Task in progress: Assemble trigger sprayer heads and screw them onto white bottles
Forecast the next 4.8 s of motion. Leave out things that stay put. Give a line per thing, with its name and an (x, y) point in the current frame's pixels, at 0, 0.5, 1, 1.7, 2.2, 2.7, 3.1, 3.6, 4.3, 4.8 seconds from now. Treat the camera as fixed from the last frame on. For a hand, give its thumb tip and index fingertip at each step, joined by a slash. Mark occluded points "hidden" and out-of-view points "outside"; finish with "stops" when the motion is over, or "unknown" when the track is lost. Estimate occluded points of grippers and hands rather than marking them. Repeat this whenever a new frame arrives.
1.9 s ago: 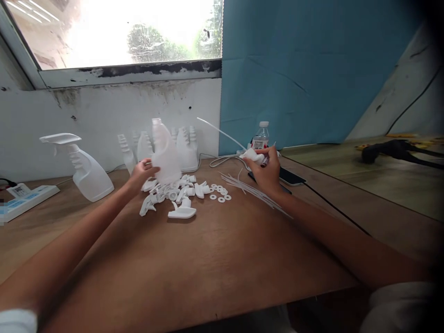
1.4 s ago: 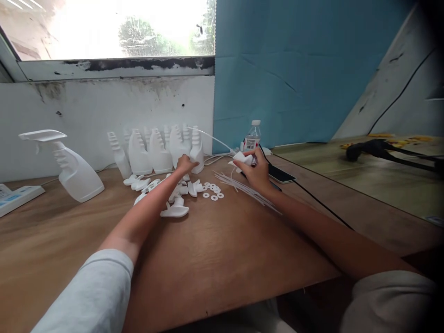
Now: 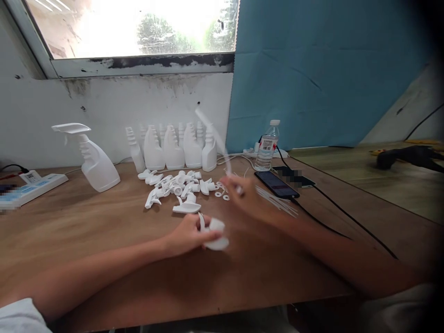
white trigger sprayer head: (214, 234) (208, 222) (205, 221) (206, 218) (203, 215) (203, 218) (205, 218) stops
clear-handled screwdriver: (237, 188) (264, 177) (240, 190) (236, 192) (238, 187) (247, 207) (244, 225) (242, 200) (243, 205) (244, 204)
thin white dip tube: (216, 137) (255, 187) hidden hidden hidden hidden hidden hidden hidden hidden
left hand: (224, 231)/(218, 237) (221, 231)/(211, 219) (219, 228)/(219, 216) (220, 220)/(218, 212) (217, 220)/(214, 210) (216, 222)/(214, 210) (214, 224)/(216, 214) (212, 230)/(213, 222) stops
right hand: (229, 176)/(241, 188) (249, 184)/(266, 186) (226, 189)/(221, 192) (228, 192)/(224, 192) (229, 188)/(226, 190) (232, 211)/(230, 210) (229, 223)/(225, 223) (229, 201)/(230, 210) (227, 208)/(225, 213) (229, 204)/(228, 213)

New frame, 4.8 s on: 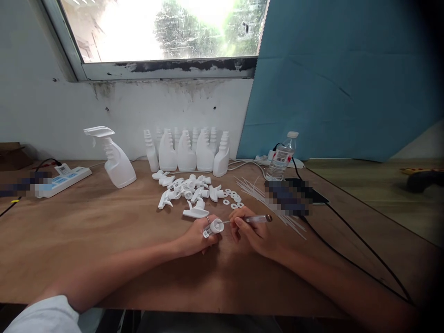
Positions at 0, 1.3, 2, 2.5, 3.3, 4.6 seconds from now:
white trigger sprayer head: (214, 228) (215, 235) (216, 234) (216, 231) (213, 227) (202, 222)
clear-handled screwdriver: (251, 219) (243, 216) (261, 200) (258, 201) (242, 204) (247, 202)
white ring washer: hidden (219, 235) (235, 198) hidden hidden hidden
left hand: (221, 239)/(219, 231) (221, 248)/(225, 241) (223, 245)/(224, 237) (228, 268)/(221, 225) (219, 234)/(218, 224) (123, 171)/(111, 175)
right hand: (237, 217)/(235, 225) (225, 237)/(231, 225) (237, 201)/(246, 201) (249, 191)/(239, 198) (232, 202)/(229, 199) (237, 197)/(232, 194)

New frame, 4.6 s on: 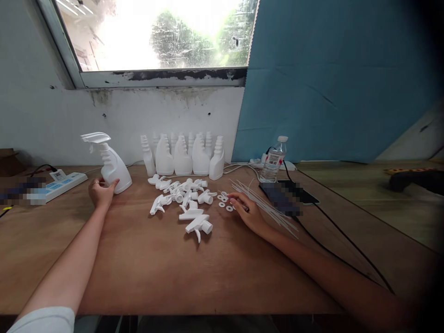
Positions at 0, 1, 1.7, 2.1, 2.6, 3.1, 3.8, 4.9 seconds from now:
white plastic bottle: (116, 172) (184, 186) (172, 195) (186, 148) (200, 161) stops
white trigger sprayer head: (97, 140) (235, 201) (260, 189) (288, 167) (282, 172) (273, 178) (220, 232) (217, 236)
clear-handled screwdriver: (241, 204) hidden (272, 171) hidden hidden hidden (232, 208) (247, 222)
thin white dip tube: hidden hidden (230, 190) (249, 138) (244, 148) (242, 158) (197, 178) (237, 191)
left hand: (120, 176)/(108, 181) (171, 201)/(175, 200) (165, 180)/(171, 183) (183, 158)/(180, 153) (194, 167)/(194, 165) (192, 164)/(188, 159) (225, 248)/(226, 218) (230, 242)/(220, 245)
right hand: (232, 199)/(228, 197) (224, 197)/(221, 201) (253, 191)/(249, 185) (276, 170)/(282, 164) (271, 174)/(276, 169) (264, 179)/(268, 169) (231, 248)/(219, 218) (243, 214)/(243, 226)

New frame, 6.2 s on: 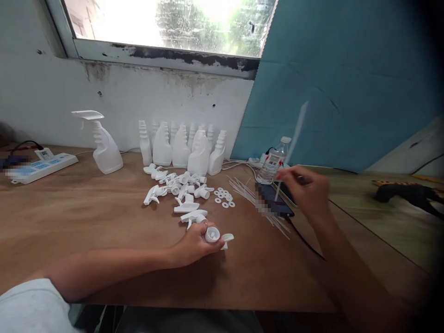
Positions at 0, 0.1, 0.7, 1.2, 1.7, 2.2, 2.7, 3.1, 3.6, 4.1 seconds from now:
white trigger sprayer head: (216, 236) (217, 238) (217, 237) (219, 239) (219, 238) (220, 244) (220, 242) (220, 242) (219, 240) (197, 239)
clear-handled screwdriver: (296, 178) (268, 191) (250, 215) (256, 240) (251, 222) (239, 219) (249, 226) (248, 223) (257, 218) (265, 203)
thin white dip tube: (292, 148) (260, 190) hidden hidden hidden hidden hidden hidden hidden hidden
white ring washer: hidden hidden hidden hidden hidden (217, 242) (218, 238) (218, 237) (223, 223) hidden
left hand: (226, 243)/(215, 244) (227, 243)/(215, 242) (229, 243)/(216, 244) (229, 248)/(216, 246) (228, 247)/(217, 246) (231, 255)/(226, 250) (230, 254)/(224, 249) (230, 252)/(224, 247) (230, 251)/(220, 249) (201, 282)/(206, 241)
right hand: (283, 170)/(282, 179) (256, 191)/(269, 199) (241, 207)/(240, 219) (236, 233)/(249, 246) (237, 214)/(240, 227) (226, 222)/(227, 227) (220, 239)/(228, 236) (220, 236)/(228, 233) (226, 220)/(237, 221) (251, 189)/(250, 196)

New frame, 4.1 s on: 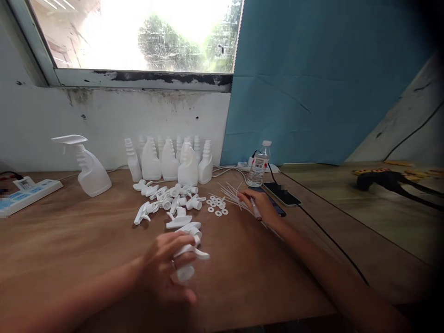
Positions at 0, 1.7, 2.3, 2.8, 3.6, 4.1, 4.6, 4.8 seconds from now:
white plastic bottle: (93, 174) (83, 171) (167, 179) (182, 186) (142, 154) (166, 168) stops
white trigger sprayer head: (189, 256) (157, 229) stops
white trigger sprayer head: (71, 141) (82, 138) (210, 202) (228, 213) (256, 185) (253, 187) (237, 199) (221, 211)
clear-handled screwdriver: (255, 207) (249, 209) (252, 204) (256, 214) (263, 203) (262, 203) (262, 199) (249, 209)
thin white dip tube: hidden hidden hidden hidden (218, 160) (213, 163) (232, 153) (245, 177)
left hand: (196, 304)/(197, 257) (96, 177)/(78, 188) (143, 185)/(147, 183) (163, 191)/(169, 180) (151, 169)/(146, 162) (162, 184)/(160, 176) (169, 178)/(166, 175) (205, 234)/(205, 228)
right hand: (239, 195)/(241, 202) (237, 202)/(238, 203) (233, 197)/(223, 198) (225, 206)/(226, 204) (249, 188)/(258, 183) (247, 190)/(253, 184) (240, 193)/(245, 190) (230, 206)/(228, 199)

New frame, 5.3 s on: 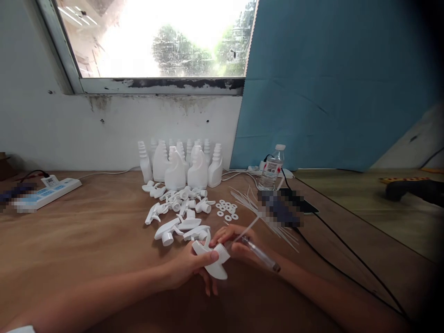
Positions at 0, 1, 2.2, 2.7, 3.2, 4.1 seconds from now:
white trigger sprayer head: (213, 258) (214, 259) (211, 244) (210, 254) (214, 259) (214, 268)
clear-handled screwdriver: (260, 253) (261, 204) (255, 227) (255, 236) (257, 258) (251, 248)
thin white dip tube: (254, 222) (253, 198) hidden hidden hidden hidden
white ring washer: hidden hidden hidden hidden (218, 257) (219, 268)
left hand: (217, 253)/(220, 260) (222, 273)/(226, 269) (210, 253)/(217, 237) (223, 266)/(214, 250) (226, 269)/(221, 266) (228, 289)/(220, 278)
right hand: (232, 244)/(224, 241) (253, 202)/(259, 200) (230, 222)/(232, 225) (233, 243)/(230, 246) (229, 255)/(233, 261) (223, 272)/(233, 260)

